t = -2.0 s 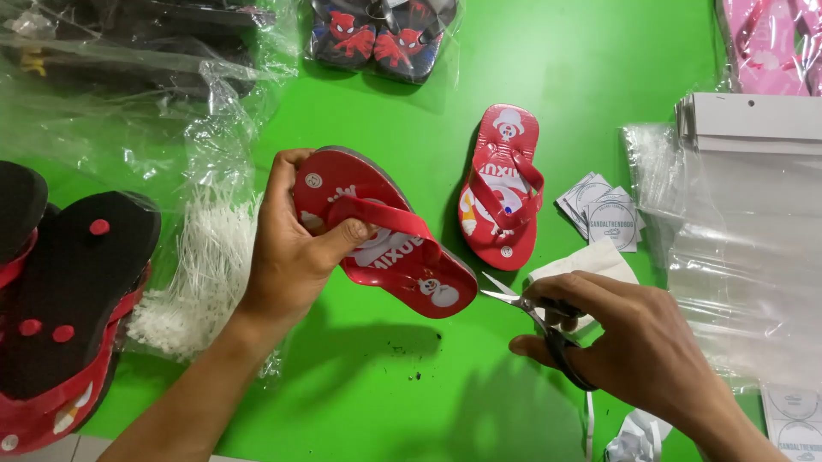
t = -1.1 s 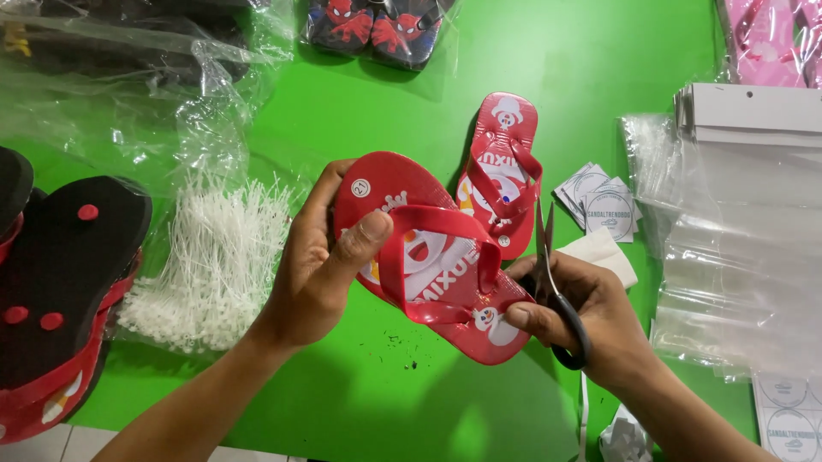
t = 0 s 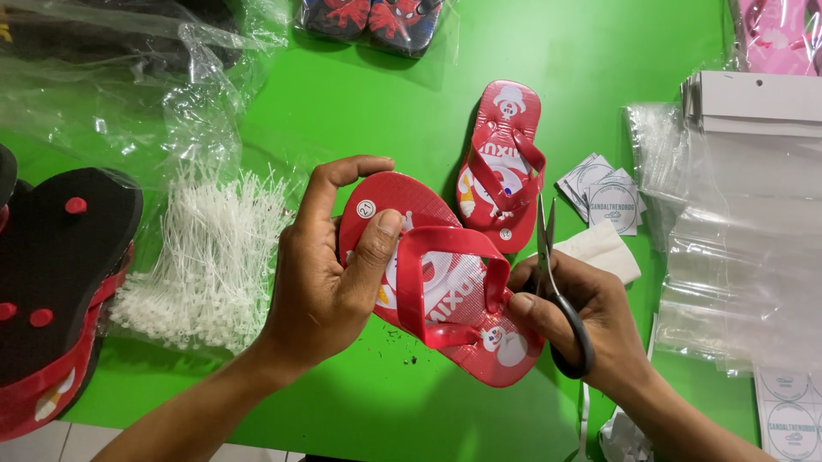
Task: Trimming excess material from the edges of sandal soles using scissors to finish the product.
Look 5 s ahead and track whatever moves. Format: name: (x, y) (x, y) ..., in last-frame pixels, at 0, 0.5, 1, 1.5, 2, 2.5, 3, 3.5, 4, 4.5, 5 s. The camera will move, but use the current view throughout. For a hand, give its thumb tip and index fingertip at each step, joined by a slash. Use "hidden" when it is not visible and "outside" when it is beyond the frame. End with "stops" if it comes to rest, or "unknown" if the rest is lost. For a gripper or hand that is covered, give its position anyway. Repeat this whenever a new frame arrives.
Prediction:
red Mixue flip-flop: (439, 278) (455, 331) (435, 311) (440, 284) (445, 281) (398, 231) (408, 152) (410, 144) stops
red Mixue flip-flop: (501, 167) (501, 167) (501, 167) (501, 167) (501, 167) (501, 167) (501, 167) (501, 167) (501, 167) (501, 167) (477, 185)
black-handled scissors: (547, 280) (529, 279) (534, 299) (532, 304) (535, 301) (549, 298) (513, 294) (516, 304) (566, 247) (530, 203) (530, 251)
left hand: (393, 218)/(390, 179) (445, 271)/(454, 229) (416, 238)/(416, 203) (395, 243)/(406, 185) (413, 255)/(414, 255) (372, 170)/(383, 178) (433, 68)/(393, 95) (491, 294)/(445, 298) (454, 363)/(391, 360) (461, 320)/(462, 275) (467, 295)/(460, 253)
right hand: (514, 297)/(510, 297) (506, 312)/(498, 291) (514, 334)/(498, 306) (506, 329)/(491, 287) (500, 330)/(494, 291) (506, 322)/(506, 273) (507, 297)/(511, 281) (515, 296)/(511, 273) (551, 255)/(568, 227) (546, 224)/(518, 173) (492, 270)/(514, 225)

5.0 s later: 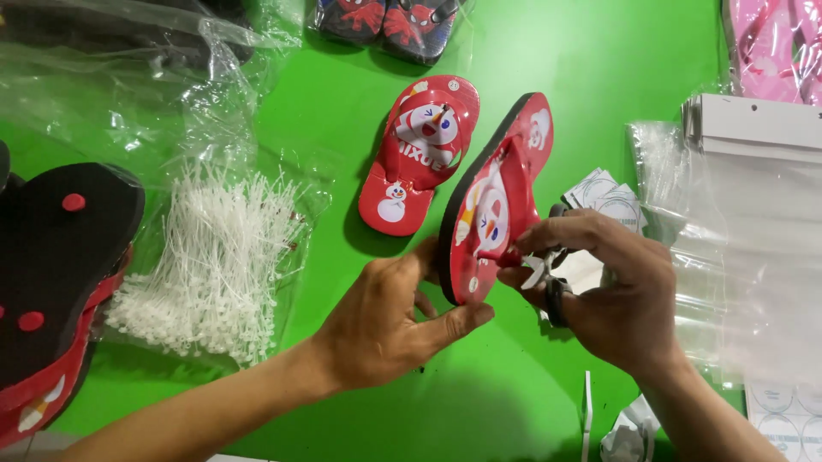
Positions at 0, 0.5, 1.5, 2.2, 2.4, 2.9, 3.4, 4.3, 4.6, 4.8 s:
red Mixue flip-flop: (496, 199) (516, 210) (476, 245) (414, 279) (427, 273) (442, 292) (424, 299) (428, 305) (447, 295) (448, 295)
black-handled scissors: (548, 267) (549, 309) (650, 274) (543, 310) (540, 317) (538, 327) (533, 325) (533, 331) (529, 323) (530, 323)
left hand: (490, 311)/(479, 267) (445, 285)/(448, 252) (368, 291)/(387, 170) (447, 300)/(455, 271) (451, 296)/(459, 272) (439, 274)/(448, 250) (361, 223)/(369, 210) (372, 238)/(383, 224) (438, 305)/(455, 275) (440, 315)/(459, 283)
right hand: (508, 284)/(534, 241) (515, 296)/(522, 280) (582, 293)/(606, 262) (515, 350)/(525, 284) (536, 345)/(529, 299) (542, 327)/(530, 308) (538, 333)/(530, 312) (555, 331)/(532, 319) (557, 332)/(533, 313) (551, 328)/(531, 314)

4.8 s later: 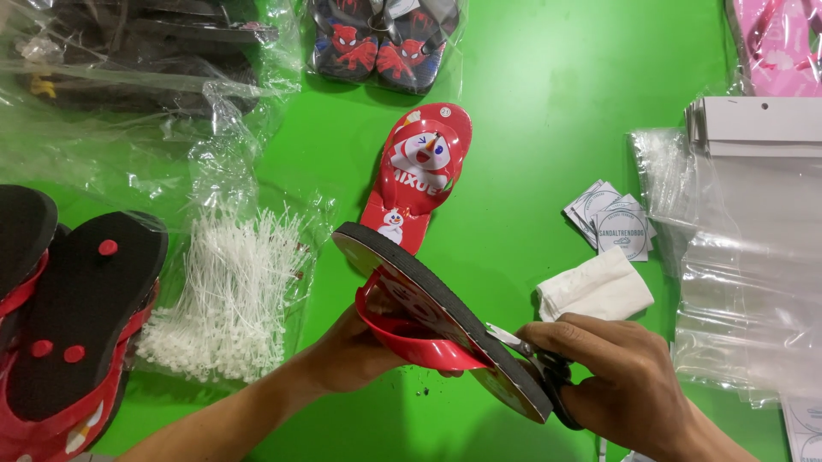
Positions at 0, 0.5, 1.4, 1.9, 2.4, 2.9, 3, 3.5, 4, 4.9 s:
red Mixue flip-flop: (441, 322) (413, 272) (434, 279) (445, 271) (451, 276) (455, 268) (453, 269) (457, 272) (441, 275) (434, 284)
black-handled scissors: (527, 348) (565, 330) (570, 307) (585, 302) (576, 303) (569, 318) (571, 318) (568, 309) (533, 354) (531, 350)
left hand: (429, 344)/(450, 311) (426, 316)/(441, 293) (457, 351)/(466, 329) (448, 341)/(448, 309) (446, 346)/(450, 307) (446, 349)/(450, 293) (449, 358)/(454, 291) (453, 372)/(452, 285) (446, 378)/(437, 279) (420, 333)/(413, 309)
right hand: (550, 352)/(526, 339) (535, 342)/(536, 330) (530, 337)/(522, 300) (537, 323)/(545, 289) (533, 330)/(534, 300) (523, 339)/(528, 306) (522, 339)/(530, 307) (521, 336)/(525, 302) (490, 405)/(490, 312) (498, 399)/(502, 308)

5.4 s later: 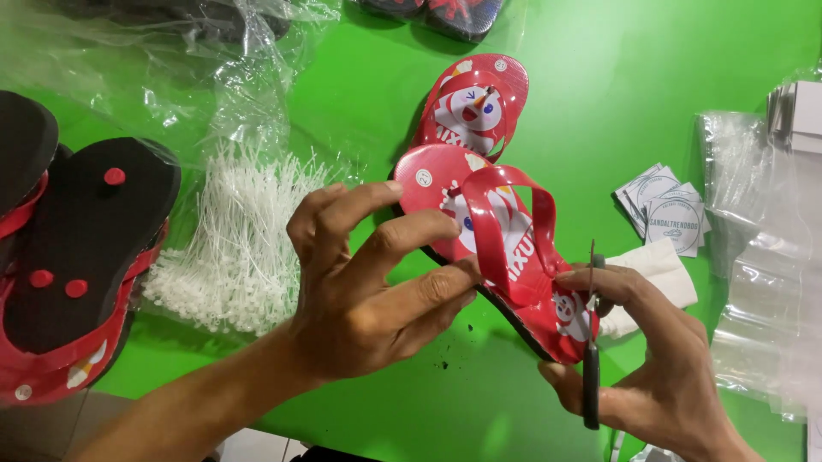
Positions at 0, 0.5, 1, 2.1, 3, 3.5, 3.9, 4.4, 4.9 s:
red Mixue flip-flop: (498, 252) (487, 262) (489, 260) (489, 262) (490, 272) (479, 321) (500, 236) (508, 316) (530, 292)
black-handled scissors: (592, 327) (573, 322) (583, 315) (577, 317) (619, 317) (587, 328) (585, 323) (626, 339) (678, 315)
left hand: (480, 281)/(464, 278) (470, 283)/(458, 285) (468, 279)/(468, 273) (461, 275)/(460, 279) (447, 265)/(441, 195) (456, 305)/(434, 262) (489, 297)/(461, 238) (460, 277)/(463, 237) (468, 276)/(467, 265)
right hand: (548, 368)/(569, 280) (537, 357)/(556, 287) (546, 353)/(558, 272) (540, 357)/(559, 282) (590, 361)/(585, 281) (557, 379)/(563, 297) (530, 360)/(541, 298) (580, 344)/(583, 301) (603, 305)/(621, 294)

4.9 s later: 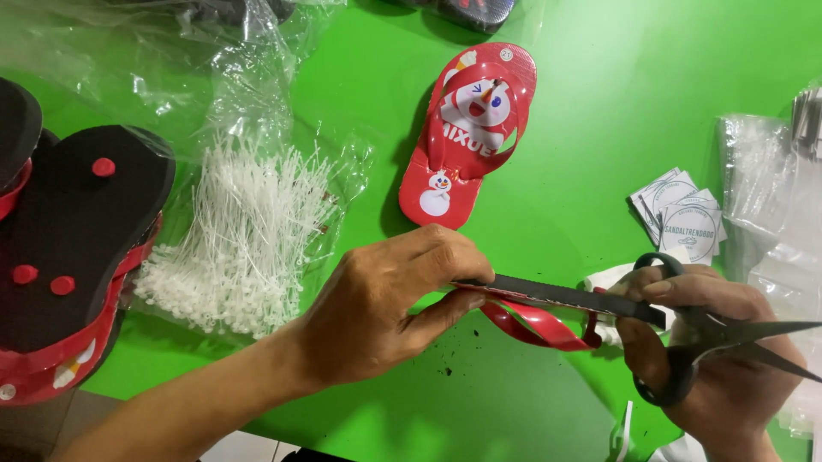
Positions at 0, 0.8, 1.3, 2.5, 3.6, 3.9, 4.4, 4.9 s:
red Mixue flip-flop: (546, 305) (523, 290) (528, 291) (541, 291) (537, 283) (536, 284) (519, 285) (520, 280)
black-handled scissors: (700, 334) (668, 347) (665, 344) (643, 329) (642, 324) (659, 301) (604, 311) (581, 309)
left hand: (484, 289)/(484, 279) (467, 269)/(483, 263) (494, 284)/(502, 273) (502, 257)/(506, 273) (507, 254)/(504, 260) (504, 274)/(507, 253) (513, 312)/(499, 255) (507, 302)/(496, 255)
right hand: (619, 319)/(638, 308) (594, 322)/(633, 298) (590, 316)/(627, 296) (592, 308)/(617, 290) (595, 303)/(617, 283) (596, 325)/(644, 251) (631, 379)/(643, 316) (632, 381)/(612, 306)

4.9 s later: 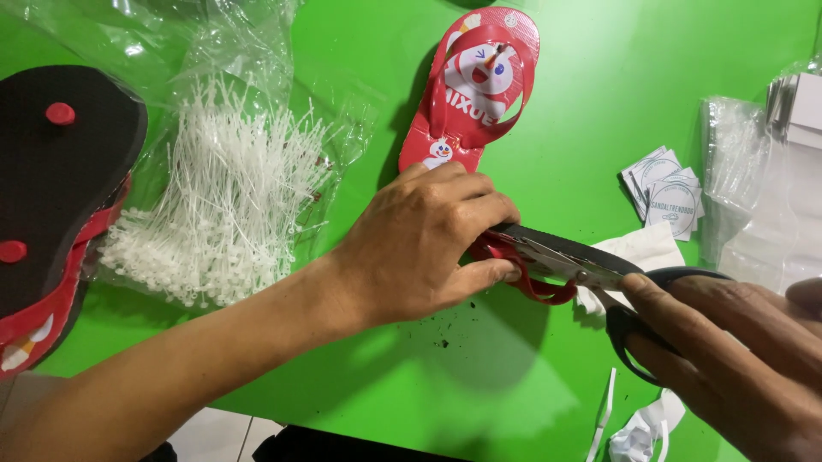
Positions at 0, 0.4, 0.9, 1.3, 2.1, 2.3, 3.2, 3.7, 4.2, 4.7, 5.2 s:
black-handled scissors: (591, 278) (598, 277) (599, 277) (601, 275) (600, 274) (600, 274) (602, 276) (602, 276) (646, 278) (650, 286) (650, 290)
right hand: (639, 348)/(625, 275) (652, 338)/(625, 263) (668, 346)/(623, 255) (654, 339)/(622, 255) (648, 332)/(624, 264) (646, 331)/(626, 261) (646, 335)/(628, 267) (646, 332)/(631, 269) (682, 347)/(685, 279) (700, 355)/(685, 280) (715, 360)/(682, 278)

